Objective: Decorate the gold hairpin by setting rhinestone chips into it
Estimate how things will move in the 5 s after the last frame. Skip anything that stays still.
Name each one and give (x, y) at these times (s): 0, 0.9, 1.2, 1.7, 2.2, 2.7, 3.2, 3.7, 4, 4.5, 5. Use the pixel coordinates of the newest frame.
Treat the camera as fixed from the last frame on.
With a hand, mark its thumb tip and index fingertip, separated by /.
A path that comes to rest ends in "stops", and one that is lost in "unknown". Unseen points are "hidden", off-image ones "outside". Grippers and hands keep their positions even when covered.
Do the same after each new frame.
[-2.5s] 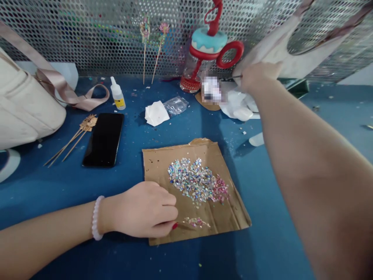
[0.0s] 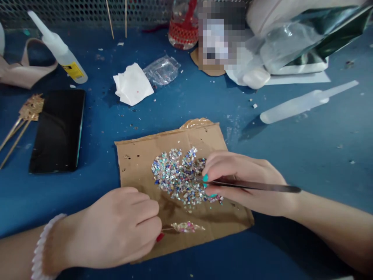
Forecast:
metal tweezers: (248, 185) (238, 192) (238, 197) (240, 198) (239, 194) (240, 195) (241, 196) (242, 193) (244, 190) stops
right hand: (203, 187)/(208, 188) (200, 195)/(205, 193) (199, 195)/(205, 196) (201, 195)/(207, 196) (200, 191)/(206, 192) (203, 193)/(207, 195) (203, 194)/(208, 195) (204, 187)/(209, 192) stops

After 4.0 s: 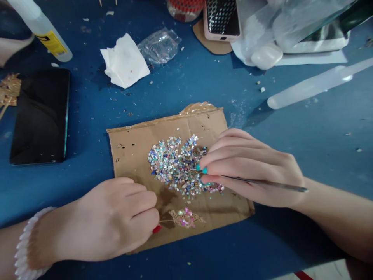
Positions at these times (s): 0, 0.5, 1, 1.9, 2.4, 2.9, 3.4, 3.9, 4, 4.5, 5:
gold hairpin with pink rhinestones: (184, 218) (184, 218) (184, 218) (184, 218) (184, 218) (184, 218) (185, 218) (185, 219) (185, 221) (183, 229) (183, 228)
metal tweezers: (249, 180) (249, 178) (246, 178) (247, 175) (248, 177) (244, 183) (245, 184) (253, 191) (259, 200) (259, 242) (258, 246)
left hand: (154, 210)/(138, 230) (154, 213)/(138, 232) (156, 212)/(139, 230) (155, 212)/(136, 230) (157, 214)/(136, 230) (154, 214)/(136, 231) (157, 213)/(137, 230) (158, 215)/(141, 230) (159, 216)/(139, 231) (159, 225)/(141, 235) (159, 224)/(140, 234)
right hand: (203, 176)/(209, 180) (205, 179)/(208, 182) (204, 176)/(208, 182) (204, 180)/(209, 181) (205, 183)/(209, 185) (201, 188)/(206, 188) (201, 186)/(206, 188) (205, 194)/(209, 196) (205, 202)/(210, 202) (204, 216)/(206, 221) (202, 221)/(205, 222)

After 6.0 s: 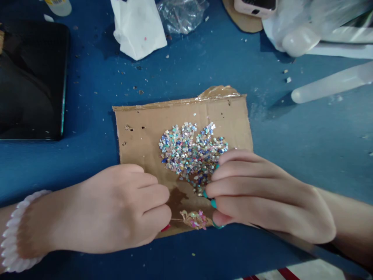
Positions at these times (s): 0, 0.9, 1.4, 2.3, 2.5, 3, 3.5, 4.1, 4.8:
gold hairpin with pink rhinestones: (194, 219) (192, 214) (190, 211) (190, 209) (190, 209) (190, 209) (190, 209) (191, 208) (190, 203)
metal tweezers: (287, 239) (286, 239) (286, 242) (281, 236) (280, 237) (277, 240) (280, 237) (281, 243) (264, 237)
left hand: (166, 213)/(146, 223) (167, 213)/(154, 219) (164, 212)/(156, 218) (164, 211)/(155, 220) (162, 210)/(155, 219) (164, 211)/(157, 219) (166, 212)/(157, 219) (168, 211)/(157, 218) (181, 212)/(164, 217)
right hand: (220, 211)/(221, 213) (217, 210)/(219, 212) (216, 211)/(216, 214) (211, 205)/(211, 208) (221, 209)/(216, 213) (218, 217)/(216, 219) (215, 211)/(215, 211) (225, 213)/(215, 221) (219, 219)/(213, 218)

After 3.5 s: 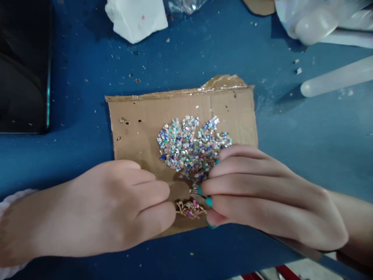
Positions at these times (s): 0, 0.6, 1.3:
metal tweezers: (288, 243) (290, 250) (272, 244)
left hand: (163, 212)/(154, 218) (165, 212)/(153, 217) (179, 214)/(160, 217)
right hand: (216, 213)/(216, 212) (227, 215)/(215, 222) (221, 222)/(214, 220)

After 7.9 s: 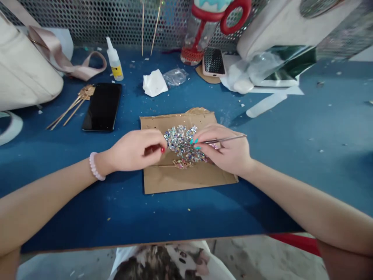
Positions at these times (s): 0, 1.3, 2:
left hand: (158, 147)/(161, 151) (119, 100)/(103, 75) unknown
right hand: (194, 144)/(196, 148) (204, 136)/(199, 141) (204, 139)/(200, 144)

